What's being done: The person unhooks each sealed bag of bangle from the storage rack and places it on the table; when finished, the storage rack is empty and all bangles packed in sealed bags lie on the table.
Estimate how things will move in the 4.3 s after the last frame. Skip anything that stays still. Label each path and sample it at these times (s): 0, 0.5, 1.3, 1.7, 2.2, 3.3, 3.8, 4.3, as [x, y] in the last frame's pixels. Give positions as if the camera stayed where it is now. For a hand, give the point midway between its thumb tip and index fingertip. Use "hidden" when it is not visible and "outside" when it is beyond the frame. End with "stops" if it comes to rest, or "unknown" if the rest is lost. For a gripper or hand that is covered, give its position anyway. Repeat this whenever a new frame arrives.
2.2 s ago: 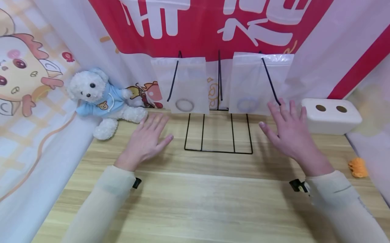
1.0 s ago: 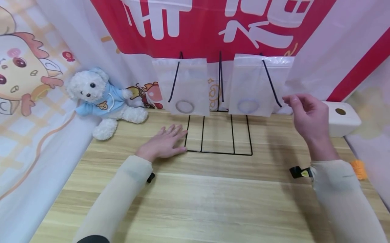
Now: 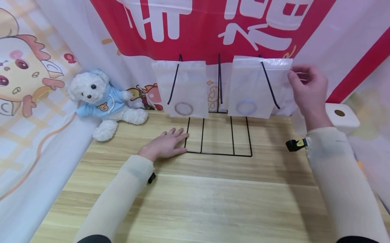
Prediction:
sealed bag with lavender bangle: [257, 87] [256, 88] [257, 88] [258, 89] [260, 91] [266, 104] [267, 111] [268, 116]
right hand: [287, 68] [284, 67] [287, 66] [288, 66] [291, 67] [296, 74] [300, 82] [303, 91]

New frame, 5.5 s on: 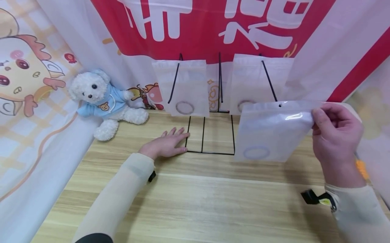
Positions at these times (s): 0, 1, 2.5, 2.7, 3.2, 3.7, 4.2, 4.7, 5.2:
sealed bag with lavender bangle: [273, 132] [288, 151] [281, 152] [279, 154] stops
right hand: [312, 107] [331, 132] [302, 121] [297, 123] [291, 125] [289, 128] [289, 131] [289, 133] [291, 125]

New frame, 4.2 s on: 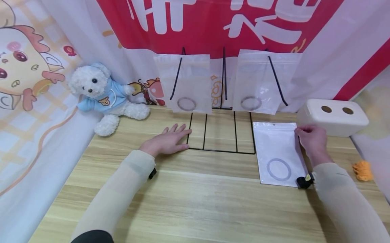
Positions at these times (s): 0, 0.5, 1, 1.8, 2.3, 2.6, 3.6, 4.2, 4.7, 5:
sealed bag with brown bangle: [263, 82] [263, 82] [263, 82] [263, 82] [263, 82] [262, 82] [264, 84] [263, 85] [266, 88] [268, 92]
right hand: [293, 129] [293, 131] [295, 123] [303, 77] [297, 63] [294, 61] [296, 58] [296, 58] [299, 60] [302, 62]

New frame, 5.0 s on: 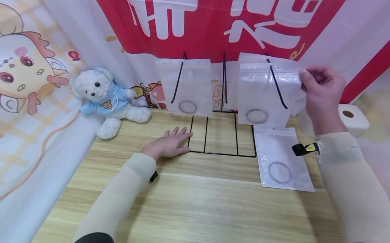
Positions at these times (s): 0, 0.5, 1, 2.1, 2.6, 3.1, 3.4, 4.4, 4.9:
sealed bag with brown bangle: [268, 95] [270, 99] [272, 109] [276, 125] [279, 131] [283, 135] [291, 140] hidden hidden
right hand: [301, 66] [303, 72] [307, 81] [313, 100] [317, 107] [324, 109] [336, 116] unknown

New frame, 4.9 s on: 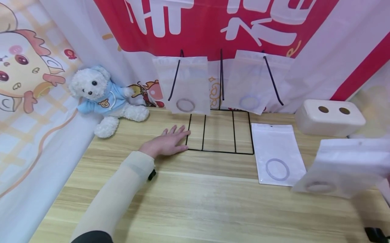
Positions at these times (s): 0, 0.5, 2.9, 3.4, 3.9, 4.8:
sealed bag with brown bangle: hidden [336, 158] hidden hidden [312, 165] [312, 165]

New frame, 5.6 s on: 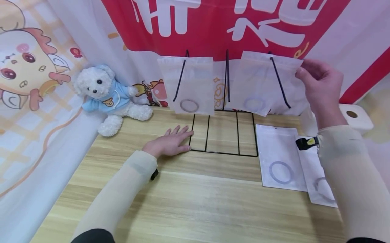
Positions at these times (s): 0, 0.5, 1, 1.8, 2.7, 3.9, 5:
sealed bag with lavender bangle: [264, 83] [264, 83] [262, 83] [265, 92] [269, 104] [271, 122] [270, 141]
right hand: [297, 62] [288, 59] [288, 60] [294, 66] [300, 77] [309, 100] [313, 121]

